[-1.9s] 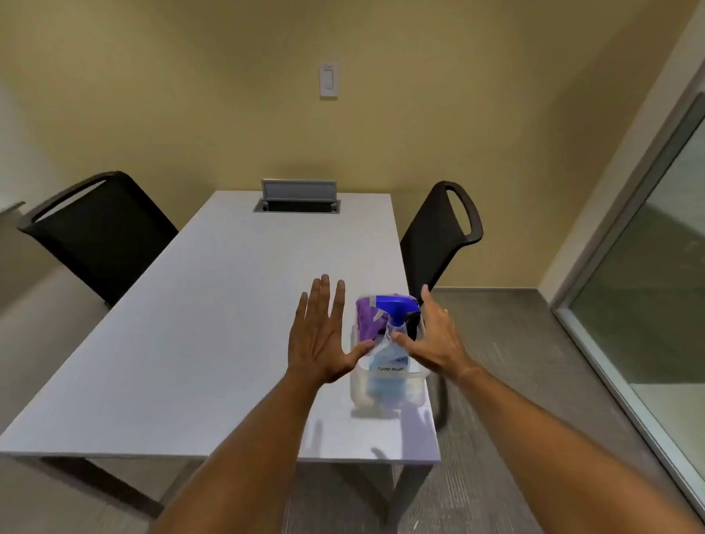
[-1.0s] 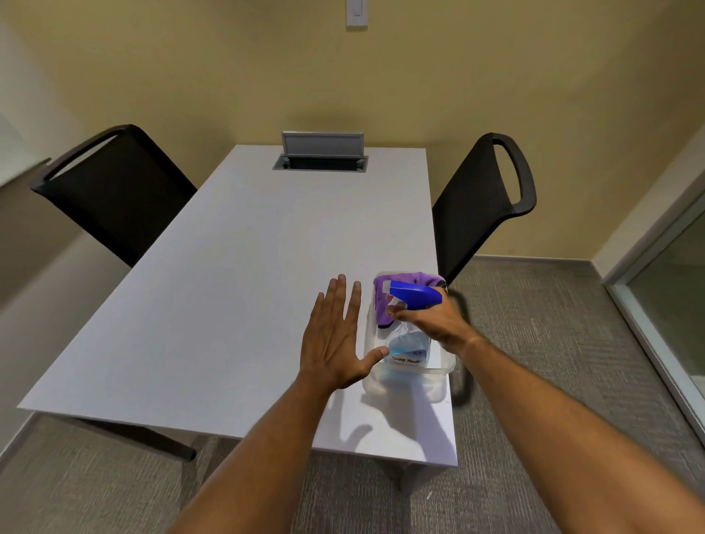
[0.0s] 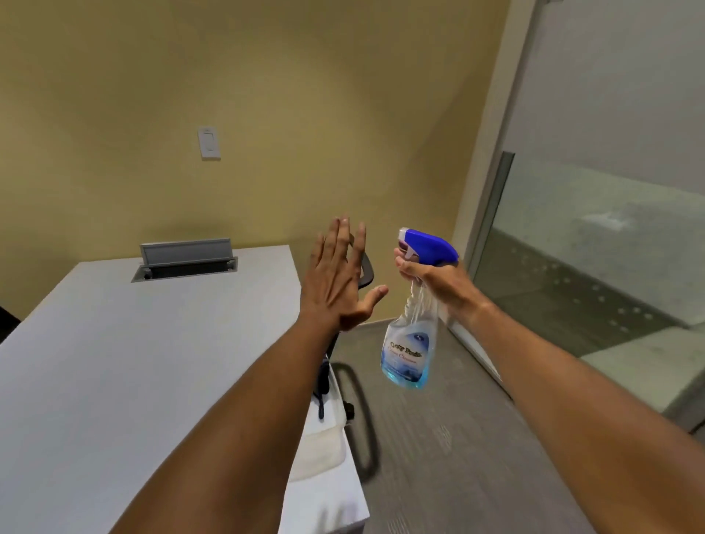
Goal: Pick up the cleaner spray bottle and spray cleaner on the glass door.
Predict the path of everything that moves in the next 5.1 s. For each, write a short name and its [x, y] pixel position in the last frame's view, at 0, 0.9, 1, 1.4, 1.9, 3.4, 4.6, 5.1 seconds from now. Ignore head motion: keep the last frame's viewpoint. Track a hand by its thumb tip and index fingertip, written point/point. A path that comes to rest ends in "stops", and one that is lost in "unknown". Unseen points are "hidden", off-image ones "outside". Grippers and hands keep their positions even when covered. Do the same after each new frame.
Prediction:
clear spray bottle with blue trigger head: [414, 325] outside outside outside outside outside hidden outside
left hand: [392, 280]/[364, 218] outside outside outside outside outside outside outside
right hand: [401, 259]/[405, 245] outside outside outside outside outside unknown

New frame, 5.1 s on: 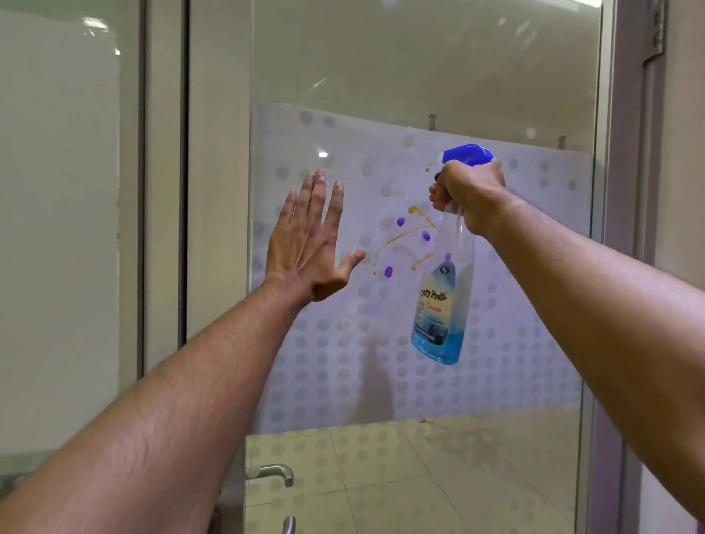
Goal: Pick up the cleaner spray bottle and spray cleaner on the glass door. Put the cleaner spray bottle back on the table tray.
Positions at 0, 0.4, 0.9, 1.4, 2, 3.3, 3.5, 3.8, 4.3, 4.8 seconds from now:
clear spray bottle with blue trigger head: [447, 268] [451, 295] [431, 354] [369, 528] hidden hidden hidden hidden hidden hidden
left hand: [360, 247]/[334, 179] [354, 265]/[328, 198] [351, 305]/[315, 223] [262, 492]/[173, 322] unknown
right hand: [445, 182]/[447, 179] [439, 213]/[458, 198] [413, 262]/[420, 237] [313, 360]/[325, 309] unknown

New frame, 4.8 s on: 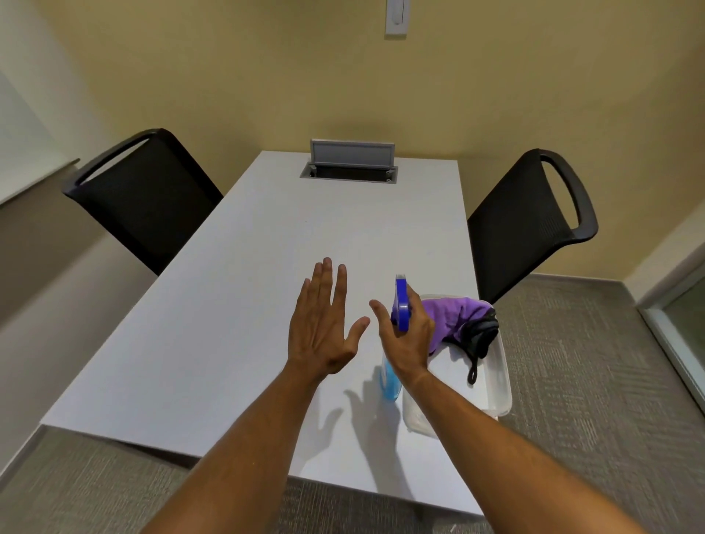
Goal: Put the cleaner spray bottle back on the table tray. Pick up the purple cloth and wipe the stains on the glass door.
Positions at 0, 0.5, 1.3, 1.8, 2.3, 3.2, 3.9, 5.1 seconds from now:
clear spray bottle with blue trigger head: [393, 355] [384, 339] [384, 339] [384, 339] [384, 339] hidden hidden hidden
purple cloth with black trim: [457, 325] [457, 325] [457, 325] [464, 320] [460, 322] [681, 282] outside hidden
left hand: [368, 315]/[340, 267] [397, 312]/[359, 257] [485, 331]/[465, 290] [446, 319]/[439, 302] [433, 309]/[434, 302] [646, 247]/[638, 235] outside unknown
right hand: [374, 299]/[396, 292] [414, 344]/[443, 299] [491, 319]/[499, 293] [476, 313]/[479, 311] [477, 312]/[474, 307] outside unknown

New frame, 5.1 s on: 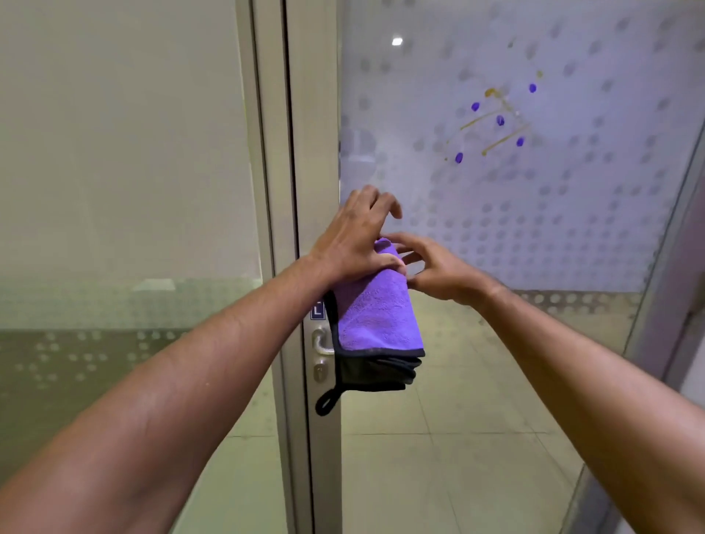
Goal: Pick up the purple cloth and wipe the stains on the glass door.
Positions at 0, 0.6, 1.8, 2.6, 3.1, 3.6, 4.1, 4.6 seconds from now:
purple cloth with black trim: [374, 319] [441, 284] [494, 112] [492, 100] [489, 102] [488, 101] [547, 114] [485, 143]
left hand: [406, 265]/[395, 217] [448, 247]/[424, 233] [480, 57]/[478, 41] [476, 42]/outside [422, 64]/[412, 23] [423, 68]/[412, 25] stops
right hand: [394, 280]/[377, 240] [452, 258]/[463, 238] [545, 48]/[540, 37] [466, 76]/[502, 30] [454, 85]/[494, 40] [464, 82]/[482, 45] [530, 86]/[552, 57] [442, 140]/[450, 107]

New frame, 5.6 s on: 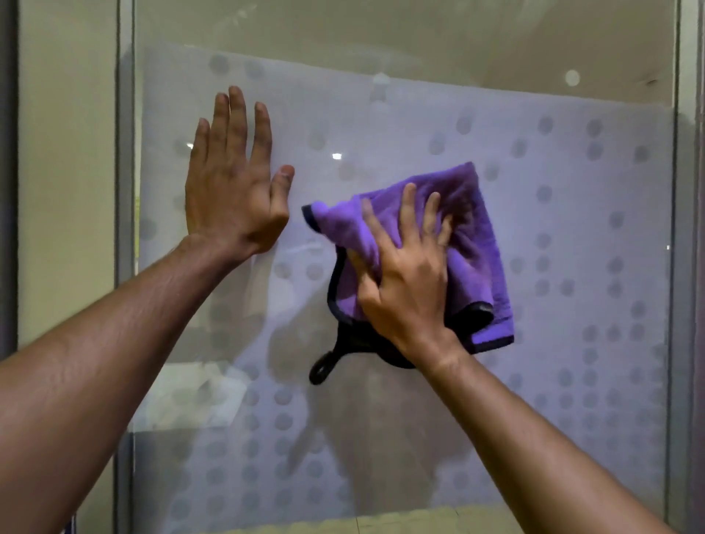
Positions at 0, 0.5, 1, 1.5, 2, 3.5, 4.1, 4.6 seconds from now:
purple cloth with black trim: [416, 266] [413, 280] [498, 289] [499, 297] [473, 176] [464, 272] [416, 303] [407, 316]
left hand: [286, 166]/[254, 97] [287, 172]/[257, 104] [289, 171]/[257, 104] [288, 170]/[256, 104] [287, 171]/[257, 104] [280, 174]/[259, 111] [304, 175]/[284, 130] [375, 236]/[369, 225]
right hand: [356, 257]/[367, 209] [360, 266]/[370, 210] [463, 259]/[490, 215] [466, 280]/[474, 232] [437, 146]/[463, 95] [431, 253]/[454, 199] [388, 285]/[406, 227] [371, 294]/[398, 233]

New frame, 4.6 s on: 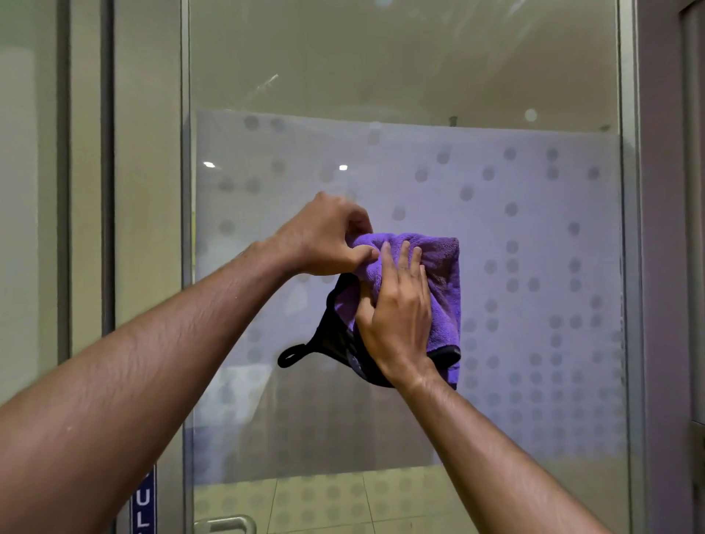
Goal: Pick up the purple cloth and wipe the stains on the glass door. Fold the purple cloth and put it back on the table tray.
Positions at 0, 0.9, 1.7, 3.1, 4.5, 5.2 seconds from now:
purple cloth with black trim: [397, 308] [347, 345] [239, 436] hidden hidden hidden
left hand: [370, 250]/[366, 243] [330, 277]/[327, 263] [173, 376]/[158, 362] unknown
right hand: [370, 293]/[389, 247] [414, 290]/[408, 281] [301, 340]/[308, 323] unknown

